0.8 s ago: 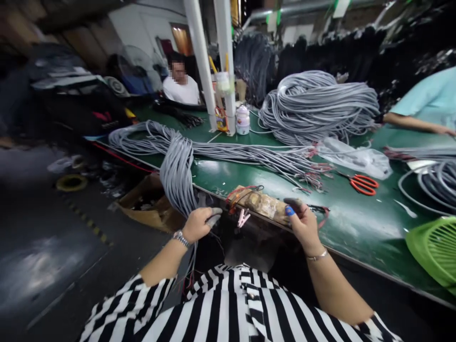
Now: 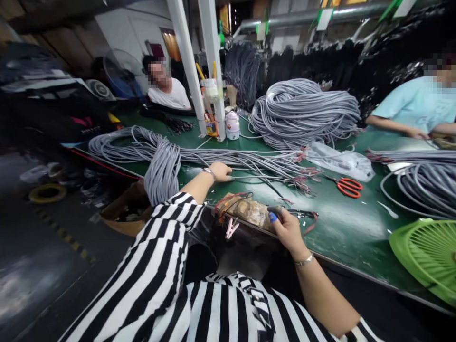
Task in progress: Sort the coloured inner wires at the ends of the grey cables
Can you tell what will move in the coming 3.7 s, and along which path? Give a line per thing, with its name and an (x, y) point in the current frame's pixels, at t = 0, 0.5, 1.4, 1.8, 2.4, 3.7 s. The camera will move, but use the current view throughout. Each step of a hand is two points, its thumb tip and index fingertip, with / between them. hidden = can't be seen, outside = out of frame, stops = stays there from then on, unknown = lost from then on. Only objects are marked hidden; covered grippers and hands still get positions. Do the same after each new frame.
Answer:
grey cable with coloured inner wires: (235, 178) (240, 200) (214, 268) (217, 260) (210, 274) (189, 276)
left hand: (231, 179)/(225, 177) (255, 202)/(250, 202) (203, 273)/(208, 271) (215, 265)/(215, 258) (213, 274)/(216, 273) (193, 283)/(203, 279)
right hand: (269, 215)/(267, 210) (276, 212)/(275, 202) (237, 264)/(235, 253) (232, 254)/(237, 255) (224, 265)/(230, 273) (239, 249)/(242, 267)

